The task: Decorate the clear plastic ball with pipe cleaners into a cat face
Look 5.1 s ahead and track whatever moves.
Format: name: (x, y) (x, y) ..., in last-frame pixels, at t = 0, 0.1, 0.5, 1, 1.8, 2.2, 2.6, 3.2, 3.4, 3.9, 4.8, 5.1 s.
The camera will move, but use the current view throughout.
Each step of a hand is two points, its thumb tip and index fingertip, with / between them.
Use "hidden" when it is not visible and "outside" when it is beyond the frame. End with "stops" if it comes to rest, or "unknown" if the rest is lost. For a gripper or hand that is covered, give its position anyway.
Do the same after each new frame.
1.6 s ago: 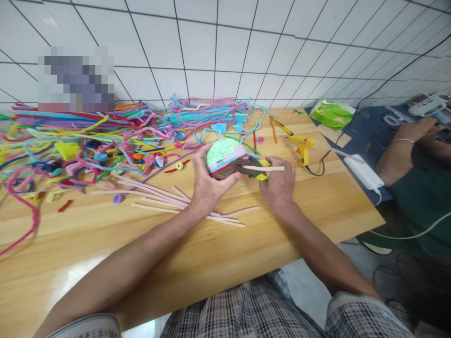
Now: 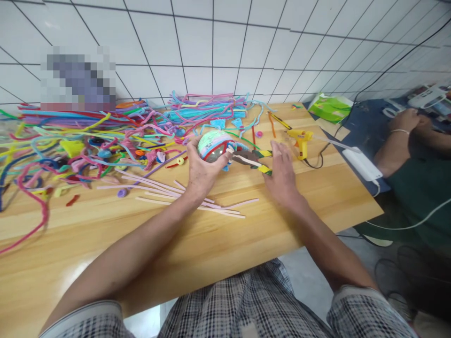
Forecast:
plastic ball decorated with pipe cleaners: (216, 147) (215, 147) (213, 145) (224, 154) (221, 152) (221, 153) (223, 155) (224, 156) stops
yellow and green pliers: (262, 164) (266, 164) (275, 179) (283, 178) stops
short pale peach pipe cleaner: (248, 161) (245, 162) (233, 165) (239, 170) (248, 179) stops
right hand: (265, 170)/(267, 142) (271, 172)/(272, 148) (274, 183)/(276, 165) (239, 158)/(235, 162) (240, 160)/(242, 159) (234, 166)/(226, 164) (236, 165)/(230, 168) (235, 162)/(235, 160) (238, 161)/(237, 164) (242, 162)/(241, 167) (236, 163)/(244, 162) (235, 161)/(245, 165)

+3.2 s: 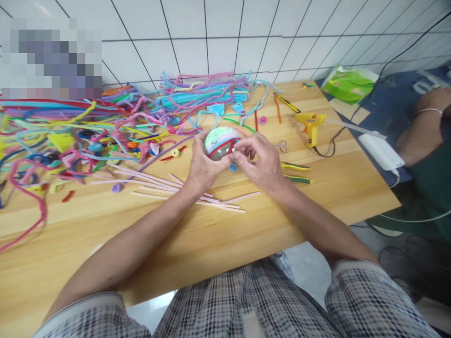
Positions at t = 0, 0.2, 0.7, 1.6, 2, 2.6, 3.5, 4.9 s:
left hand: (239, 156)/(211, 133) (240, 159)/(211, 132) (243, 161)/(214, 132) (243, 161)/(215, 133) (241, 168)/(213, 132) (230, 152)/(213, 136) (228, 146)/(219, 137) (229, 150)/(214, 135)
right hand: (233, 153)/(233, 151) (236, 152)/(235, 155) (241, 153)/(240, 158) (235, 154)/(244, 152) (233, 151)/(245, 156) (228, 146)/(239, 152) (235, 156)/(229, 150) (230, 159)/(232, 157)

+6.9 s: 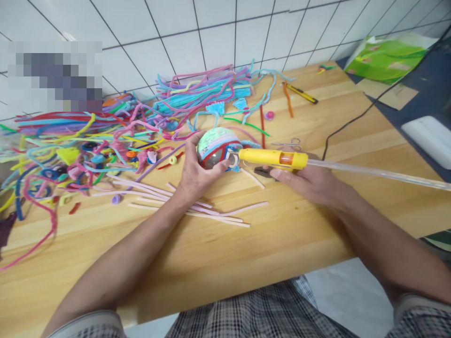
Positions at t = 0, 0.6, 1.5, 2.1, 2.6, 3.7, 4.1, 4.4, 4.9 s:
yellow hot glue gun: (273, 159) (274, 160) (273, 162) (273, 162) (272, 162) (320, 119) (330, 118) (334, 117) (336, 119)
right hand: (267, 170)/(265, 171) (267, 170)/(270, 171) (267, 170)/(266, 171) (267, 170)/(266, 171) (268, 170)/(264, 170) (301, 134)/(296, 135) unknown

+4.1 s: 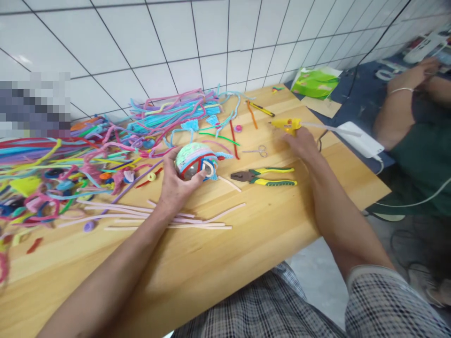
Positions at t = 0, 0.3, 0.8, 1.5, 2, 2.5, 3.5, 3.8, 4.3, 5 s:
left hand: (206, 171)/(182, 150) (210, 170)/(183, 148) (213, 170)/(184, 148) (213, 173)/(184, 147) (213, 175)/(184, 148) (214, 177)/(184, 147) (213, 177)/(183, 147) (211, 176)/(183, 147) (214, 179)/(182, 144) (215, 179)/(183, 144)

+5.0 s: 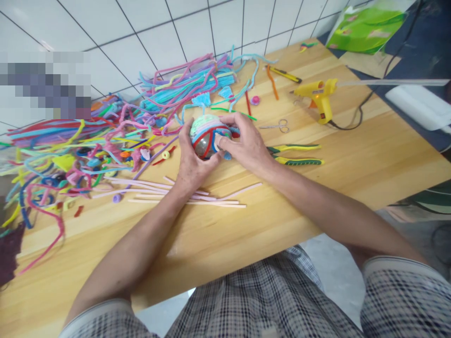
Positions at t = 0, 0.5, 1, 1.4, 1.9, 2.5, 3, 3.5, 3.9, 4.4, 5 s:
left hand: (229, 157)/(195, 120) (229, 157)/(194, 119) (229, 157)/(195, 120) (229, 157)/(195, 120) (224, 154)/(195, 119) (223, 161)/(195, 119) (219, 160)/(196, 120) (219, 158)/(196, 119) stops

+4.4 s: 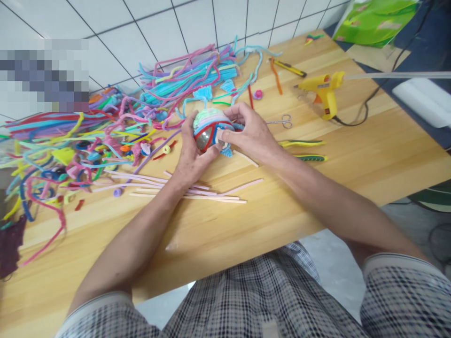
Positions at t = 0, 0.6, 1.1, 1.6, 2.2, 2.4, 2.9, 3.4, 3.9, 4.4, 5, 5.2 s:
plastic ball decorated with pipe cleaners: (212, 130) (212, 129) (211, 129) (213, 129) (219, 137) stops
left hand: (220, 151)/(198, 112) (218, 151)/(200, 113) (219, 147)/(199, 112) (221, 147)/(204, 111) (214, 133)/(214, 112) (221, 141)/(215, 110) (225, 145)/(213, 107) (225, 147)/(217, 109) (225, 148)/(218, 110) (223, 146)/(218, 112) (225, 147)/(217, 112) (220, 144)/(217, 111)
right hand: (215, 137)/(218, 117) (216, 137)/(218, 116) (211, 130)/(220, 119) (214, 132)/(220, 111) (220, 127)/(224, 121) (223, 123)/(229, 119) (225, 123)/(230, 119) (224, 125)/(231, 120) (223, 126)/(230, 119) (224, 121)/(229, 120) (220, 124)/(230, 123) (220, 125)/(230, 122)

